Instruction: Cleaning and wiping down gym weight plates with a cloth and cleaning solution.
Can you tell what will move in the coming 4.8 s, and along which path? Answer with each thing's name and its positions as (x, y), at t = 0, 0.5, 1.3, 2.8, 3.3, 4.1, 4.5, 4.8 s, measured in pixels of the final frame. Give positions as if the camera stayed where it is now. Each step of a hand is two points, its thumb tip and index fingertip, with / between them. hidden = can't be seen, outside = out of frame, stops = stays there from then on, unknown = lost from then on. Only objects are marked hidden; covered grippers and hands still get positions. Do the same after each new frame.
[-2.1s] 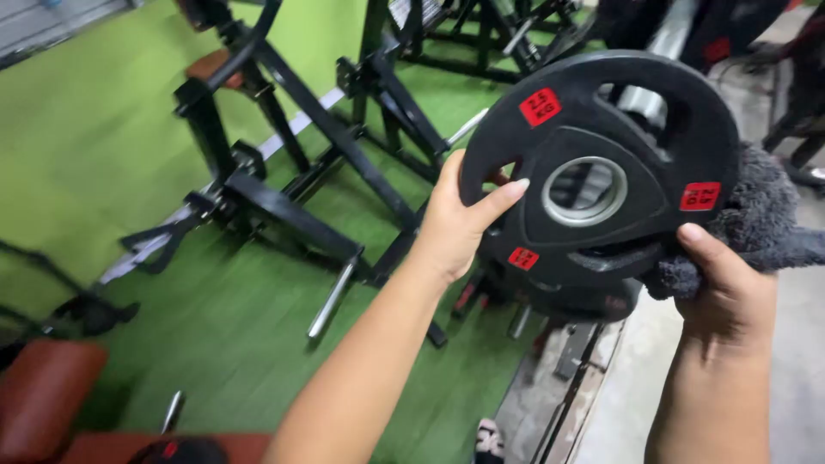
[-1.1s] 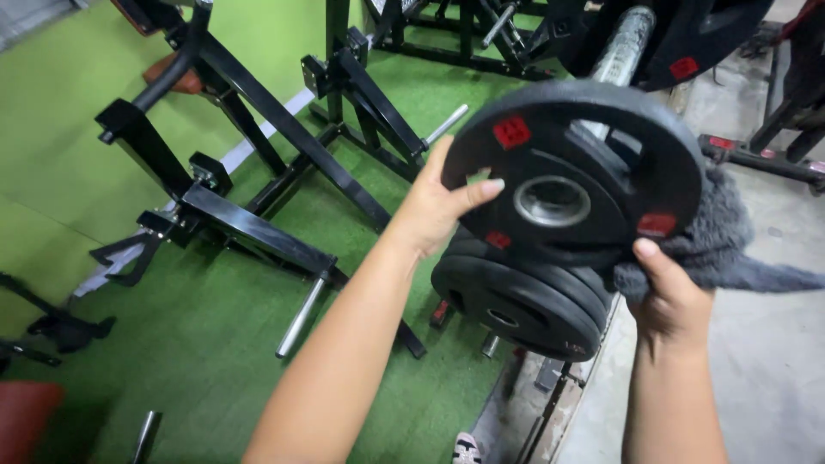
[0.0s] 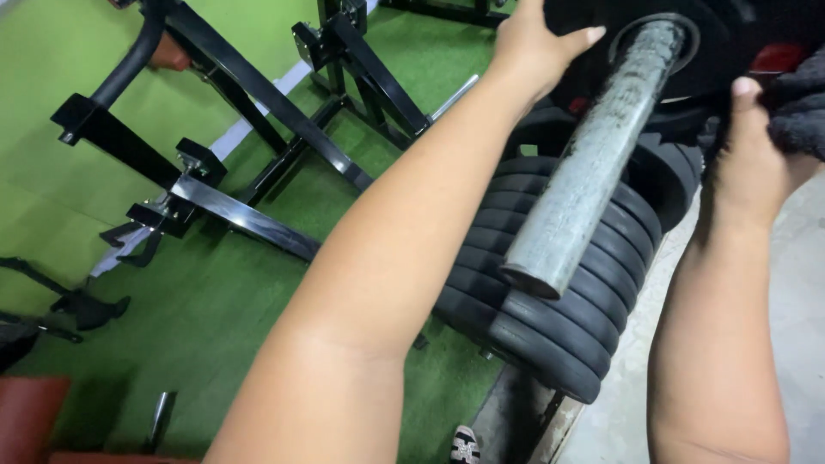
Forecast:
gray fluffy cloth: (793, 110) (758, 137) (587, 321) outside outside outside outside outside
left hand: (598, 32)/outside (586, 71)/(510, 42) (421, 261)/(432, 233) outside outside outside outside outside
right hand: (740, 84)/(788, 73) (679, 128)/(734, 129) (480, 326)/(520, 290) outside outside outside outside outside

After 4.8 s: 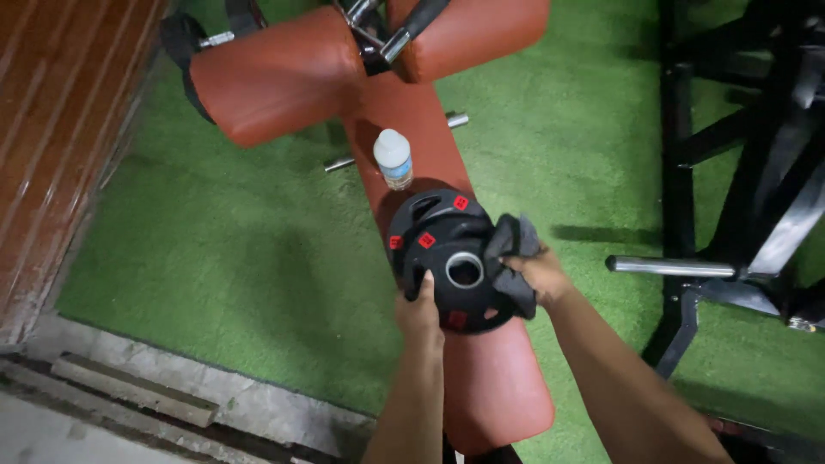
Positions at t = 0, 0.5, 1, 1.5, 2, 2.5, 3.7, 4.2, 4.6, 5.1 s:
black 2.5 kg weight plate: (463, 271) (514, 341) (575, 335) (534, 455) outside outside outside hidden hidden outside
gray fluffy cloth: (512, 260) (609, 308) outside outside outside outside hidden hidden outside outside
left hand: (427, 272)/(418, 272) (478, 426)/(459, 367) outside/(456, 373) outside outside outside unknown
right hand: (501, 259)/(506, 238) (598, 314)/(592, 289) outside outside outside/(750, 463) outside/(753, 414) unknown

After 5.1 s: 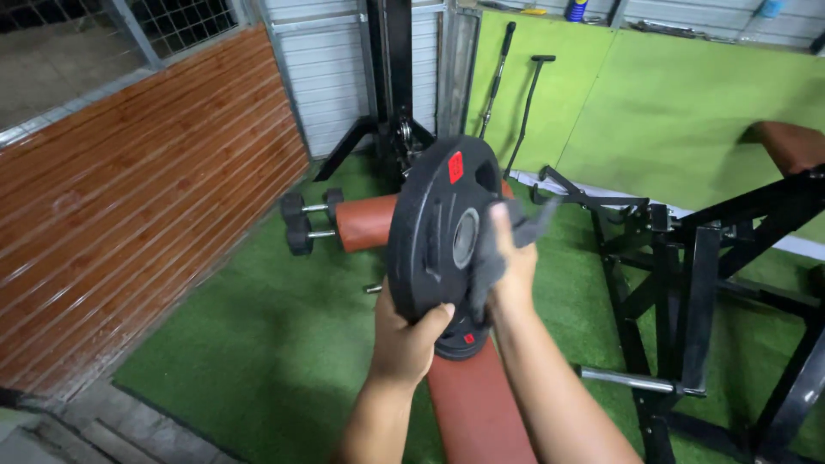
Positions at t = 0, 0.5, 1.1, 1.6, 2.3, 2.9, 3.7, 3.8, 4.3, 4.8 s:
black 2.5 kg weight plate: (451, 235) (431, 241) (459, 264) (459, 264) (403, 252) (422, 275) (432, 278) (423, 273) (402, 266) (375, 235)
gray fluffy cloth: (496, 247) (538, 246) (564, 261) (571, 256) (492, 243) (477, 193) (487, 269) (489, 279) (490, 223) (365, 250)
left hand: (445, 306)/(431, 262) (371, 277)/(385, 211) (392, 244)/(404, 230) (389, 241)/(397, 223) (348, 255)/(382, 234) (390, 273)/(433, 259) (396, 258)/(439, 261) (354, 242)/(412, 231) (342, 313)/(367, 273) (352, 296)/(367, 238)
right hand: (496, 210)/(493, 207) (523, 244)/(505, 206) (533, 245)/(512, 228) (505, 221)/(479, 217) (459, 265)/(491, 206) (456, 199)/(466, 148) (475, 230)/(446, 221) (484, 229)/(456, 218) (471, 201)/(474, 166) (374, 319)/(352, 269)

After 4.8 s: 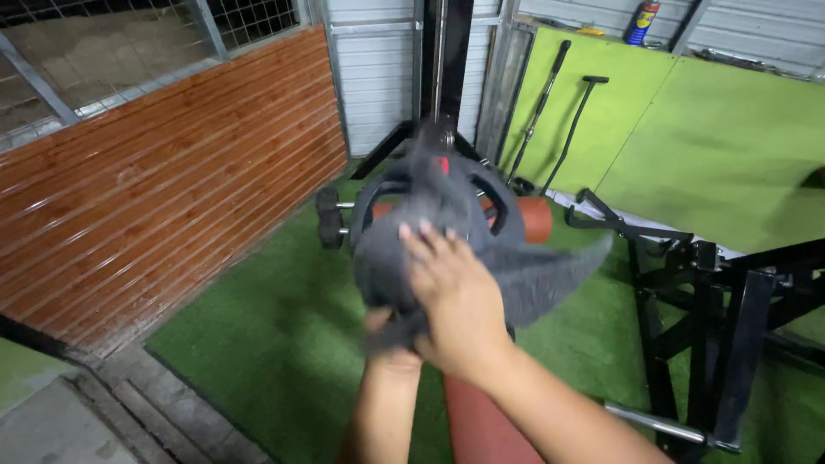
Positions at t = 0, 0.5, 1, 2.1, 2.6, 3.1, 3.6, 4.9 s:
black 2.5 kg weight plate: (438, 238) (423, 240) (432, 260) (435, 241) (479, 249) (454, 194) (475, 234) (568, 308)
gray fluffy cloth: (432, 251) (437, 250) (509, 223) (492, 323) (564, 271) (460, 270) (594, 206) (687, 391)
left hand: (412, 294)/(429, 241) (405, 306)/(416, 253) (392, 324)/(415, 245) (396, 303)/(412, 237) (415, 275)/(445, 218) (401, 259)/(404, 194) (435, 291)/(433, 219) (502, 282)/(516, 265)
right hand: (431, 319)/(418, 267) (448, 300)/(442, 247) (502, 251)/(506, 197) (499, 307)/(495, 283) (548, 257)/(556, 224) (460, 285)/(465, 244) (590, 213)/(610, 187) (699, 337)/(663, 299)

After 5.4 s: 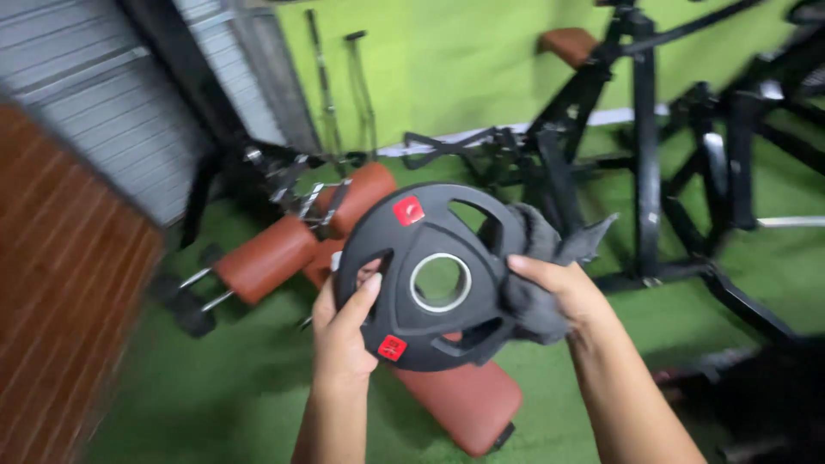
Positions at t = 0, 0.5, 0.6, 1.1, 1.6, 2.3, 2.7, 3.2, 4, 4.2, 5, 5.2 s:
black 2.5 kg weight plate: (436, 280) (710, 290) (797, 314) outside outside outside outside outside hidden hidden hidden hidden
gray fluffy cloth: (539, 277) outside outside outside outside outside outside outside outside (688, 270) (433, 282) (425, 285)
left hand: (372, 281)/(369, 261) (659, 273)/(653, 248) (757, 288)/(751, 263) outside outside outside outside outside (715, 279)/(711, 267) (582, 270)/(579, 260) (376, 312)/(368, 305) (375, 307)/(367, 302)
right hand: (517, 263)/(500, 238) (798, 311)/(808, 271) outside outside outside outside outside outside outside (733, 255)/(694, 246) (421, 281)/(426, 272) (415, 288)/(420, 275)

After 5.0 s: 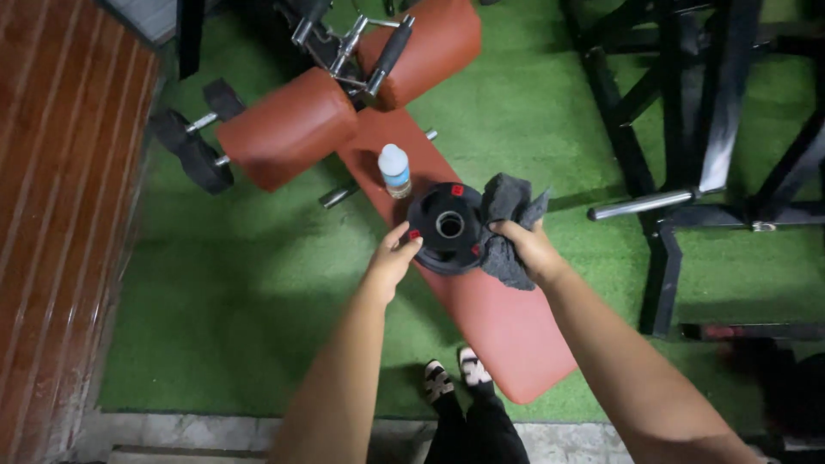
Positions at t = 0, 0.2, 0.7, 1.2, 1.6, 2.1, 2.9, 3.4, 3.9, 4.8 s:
black 2.5 kg weight plate: (449, 226) (449, 226) (447, 209) (450, 216) (455, 217) (472, 215) (488, 281) (540, 391) outside outside
gray fluffy cloth: (511, 226) (488, 211) (479, 190) (489, 198) (490, 198) (517, 196) (577, 224) (617, 180) hidden outside
left hand: (420, 240)/(409, 224) (418, 228)/(407, 215) (425, 201)/(394, 198) (429, 204)/(414, 208) (434, 211)/(411, 216) (443, 210)/(441, 211) (468, 393)/(435, 291) outside/(478, 411) outside outside
right hand: (495, 224)/(502, 205) (475, 214)/(484, 196) (464, 204)/(490, 171) (471, 210)/(498, 194) (475, 208)/(498, 189) (506, 201)/(504, 193) (567, 310)/(565, 216) (569, 293)/(631, 77) unknown

